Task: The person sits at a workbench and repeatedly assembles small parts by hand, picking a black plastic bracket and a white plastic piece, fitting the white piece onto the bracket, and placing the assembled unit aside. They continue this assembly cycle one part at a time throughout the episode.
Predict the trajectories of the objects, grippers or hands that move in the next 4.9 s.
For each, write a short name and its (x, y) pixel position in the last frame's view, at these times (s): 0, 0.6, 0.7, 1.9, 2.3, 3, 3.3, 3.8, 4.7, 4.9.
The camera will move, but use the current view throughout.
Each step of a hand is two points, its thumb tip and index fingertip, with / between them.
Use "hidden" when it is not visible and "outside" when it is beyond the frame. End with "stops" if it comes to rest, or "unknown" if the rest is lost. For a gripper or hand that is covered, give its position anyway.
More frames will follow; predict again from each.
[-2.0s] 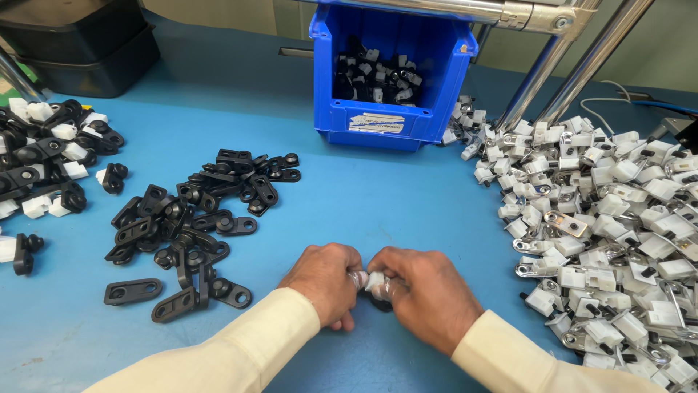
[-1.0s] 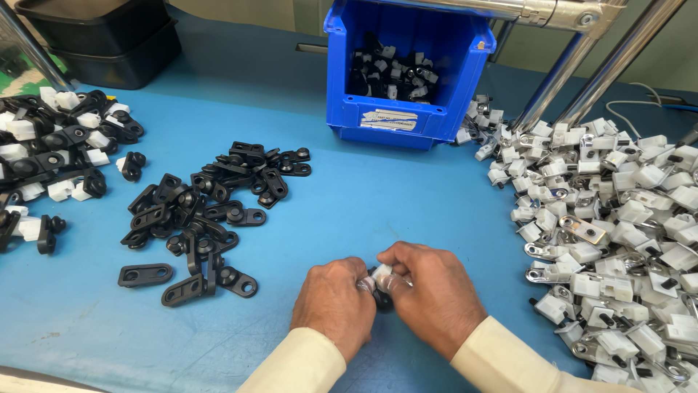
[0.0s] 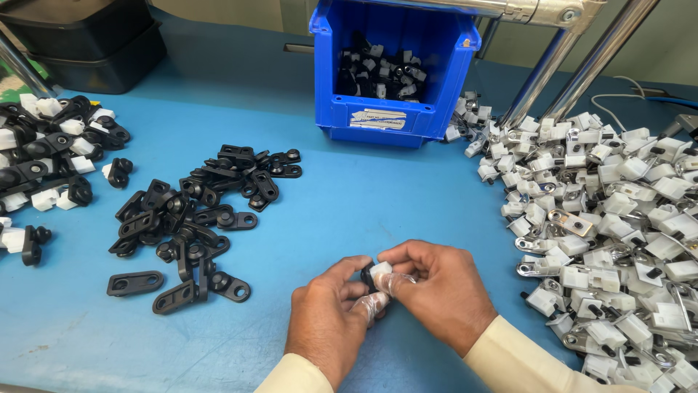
black plastic bracket: (369, 279) (362, 282) (361, 282) (374, 284) (374, 292) (377, 296) (379, 292) (377, 284) (372, 277) (385, 283)
white plastic piece with metal tab: (381, 274) (368, 280) (365, 280) (383, 282) (381, 286) (373, 289) (376, 289) (378, 286) (370, 277) (384, 282)
left hand: (380, 297)/(367, 258) (375, 294)/(363, 262) (368, 296)/(361, 265) (388, 307)/(377, 261) (372, 311)/(376, 271) (387, 303)/(382, 273) (384, 298)/(376, 275) (385, 293)/(373, 265) (379, 285)/(362, 268) (381, 286)/(371, 273)
right hand: (383, 278)/(379, 260) (386, 259)/(378, 274) (381, 264)/(381, 283) (390, 289)/(385, 259) (380, 284)/(388, 259) (387, 286)/(394, 294) (398, 283)/(391, 290) (396, 283)/(388, 293) (396, 283)/(386, 289) (403, 276)/(398, 287)

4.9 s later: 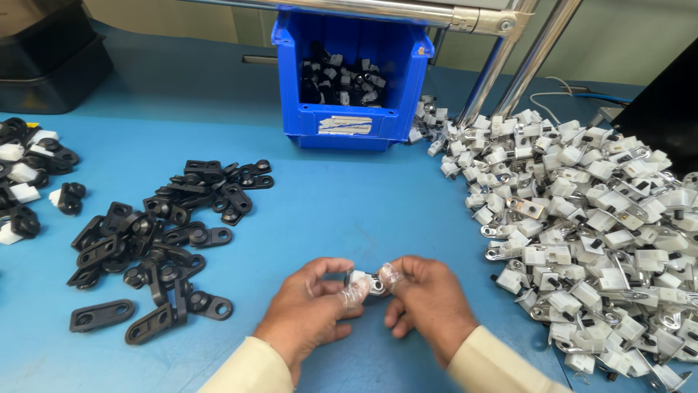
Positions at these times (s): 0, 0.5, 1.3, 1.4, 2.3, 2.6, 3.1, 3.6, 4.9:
black plastic bracket: (365, 283) (361, 269) (374, 278) (372, 277) (373, 283) (371, 281) (369, 275) (370, 276) hidden
white plastic piece with metal tab: (364, 283) (361, 272) (373, 283) (372, 284) (376, 287) (374, 287) (368, 282) (368, 280) (389, 310)
left hand: (362, 286)/(351, 275) (347, 271)/(356, 273) (376, 281)/(375, 283) (379, 282)/(377, 286) (379, 287)/(372, 295) (379, 281)/(374, 294) (371, 273)/(371, 287) (369, 273)/(368, 283) (390, 311)/(388, 308)
right hand: (382, 275)/(378, 285) (381, 261)/(374, 277) (382, 270)/(375, 277) (383, 271)/(380, 276) (386, 265)/(379, 281) (390, 276)/(382, 290) (386, 271)/(380, 286) (393, 340)/(374, 295) (394, 293)/(387, 286)

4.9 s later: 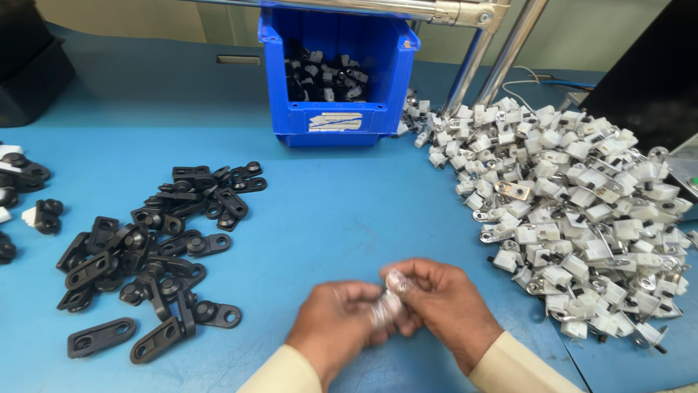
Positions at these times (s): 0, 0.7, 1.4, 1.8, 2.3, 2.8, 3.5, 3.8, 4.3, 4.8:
black plastic bracket: hidden hidden hidden (182, 383) (195, 378) (251, 359) (319, 346) (322, 339) (338, 336) (344, 333)
left hand: (393, 300)/(389, 298) (240, 270)/(203, 225) (263, 248)/(258, 214) (177, 297)/(175, 282) (209, 378)/(197, 337) (239, 347)/(245, 332) (320, 330)/(308, 323) (322, 323)/(309, 323) (341, 319)/(325, 309) (347, 315)/(327, 316)
right hand: (394, 283)/(386, 277) (369, 290)/(358, 285) (398, 303)/(389, 295) (394, 302)/(387, 296) (460, 232)/(461, 212) (419, 260)/(417, 235) (421, 266)/(428, 232) (468, 257)/(467, 228) (431, 269)/(422, 241) (409, 285)/(407, 267)

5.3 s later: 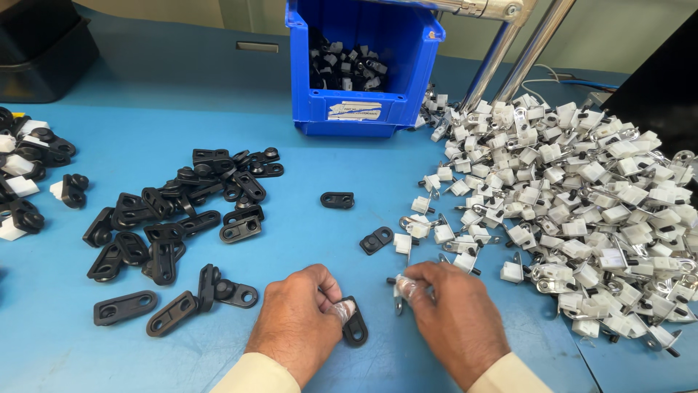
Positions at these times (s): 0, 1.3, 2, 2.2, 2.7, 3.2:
black plastic bracket: (352, 321) (372, 301) (362, 299) (365, 297) (375, 297) (369, 297)
white plastic piece with metal tab: (401, 290) (384, 276) (372, 297) (371, 293) (375, 279) (372, 282)
left hand: (353, 307)/(333, 309) (363, 283)/(351, 292) (353, 287)/(353, 300) (354, 280)/(354, 294) (371, 299)/(353, 312) (351, 288)/(360, 295)
right hand: (406, 284)/(413, 275) (385, 284)/(389, 264) (383, 307)/(375, 284) (378, 304)/(371, 276) (387, 286)/(375, 270) (373, 283)/(370, 260)

